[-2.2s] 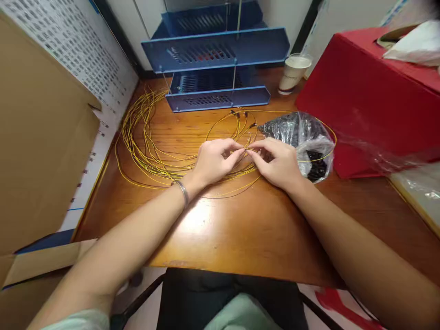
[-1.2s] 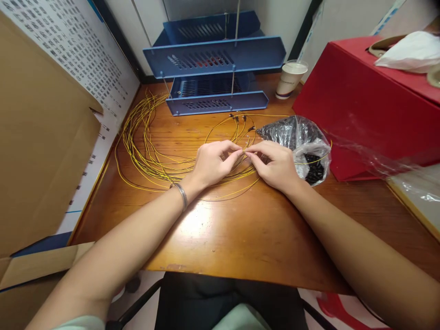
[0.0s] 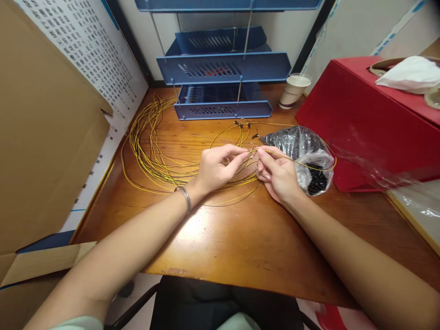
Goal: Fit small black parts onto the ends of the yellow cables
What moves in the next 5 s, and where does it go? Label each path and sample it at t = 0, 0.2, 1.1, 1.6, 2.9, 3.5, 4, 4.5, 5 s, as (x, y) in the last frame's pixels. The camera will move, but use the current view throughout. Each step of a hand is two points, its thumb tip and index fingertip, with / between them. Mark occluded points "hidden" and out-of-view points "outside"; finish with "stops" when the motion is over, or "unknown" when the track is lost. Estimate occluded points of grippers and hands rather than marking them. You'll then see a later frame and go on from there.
yellow cable: (335, 159) (336, 159) (335, 157) (333, 153) (330, 150) (329, 148) (328, 146) stops
right hand: (258, 151)/(256, 150) (257, 152)/(256, 152) (252, 155)/(252, 157) (251, 156)/(252, 156) (252, 154)/(254, 155) stops

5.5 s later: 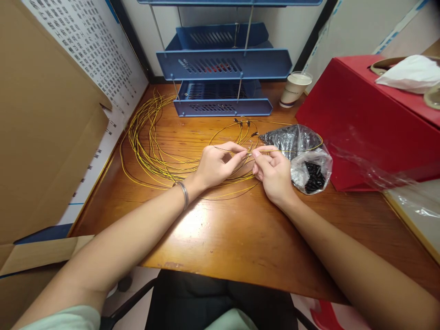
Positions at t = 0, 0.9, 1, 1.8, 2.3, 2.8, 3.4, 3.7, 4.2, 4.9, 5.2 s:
yellow cable: (322, 141) (319, 139) (320, 139) (317, 136) (315, 135) (314, 135) (313, 134) (312, 133) (309, 131) (307, 130) (306, 130)

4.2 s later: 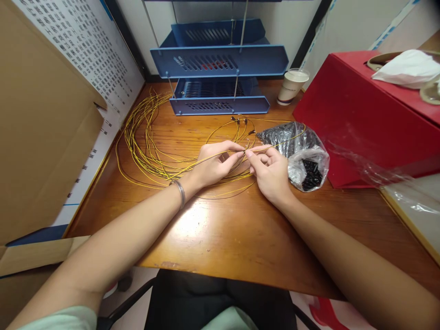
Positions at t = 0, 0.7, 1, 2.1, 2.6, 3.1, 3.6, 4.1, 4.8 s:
yellow cable: (305, 128) (303, 127) (302, 127) (298, 126) (297, 126) stops

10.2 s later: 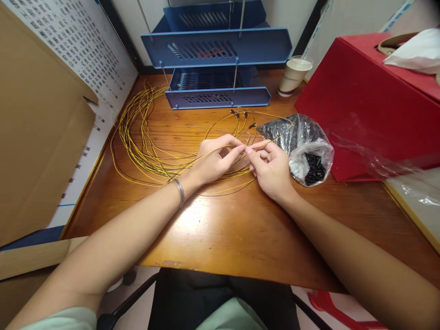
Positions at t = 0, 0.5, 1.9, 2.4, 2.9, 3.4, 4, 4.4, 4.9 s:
small black sleeve part: (245, 146) (246, 147) (239, 157) (247, 153) (245, 149) stops
left hand: (245, 148)/(243, 151) (245, 149)/(243, 152) (240, 141)/(221, 155) (249, 154)/(245, 159) (247, 155)/(245, 150) stops
right hand: (243, 148)/(249, 152) (245, 147)/(252, 150) (244, 152)/(250, 156) (251, 145)/(255, 152) (251, 142)/(256, 149) (251, 142)/(255, 149) (246, 144)/(251, 150) stops

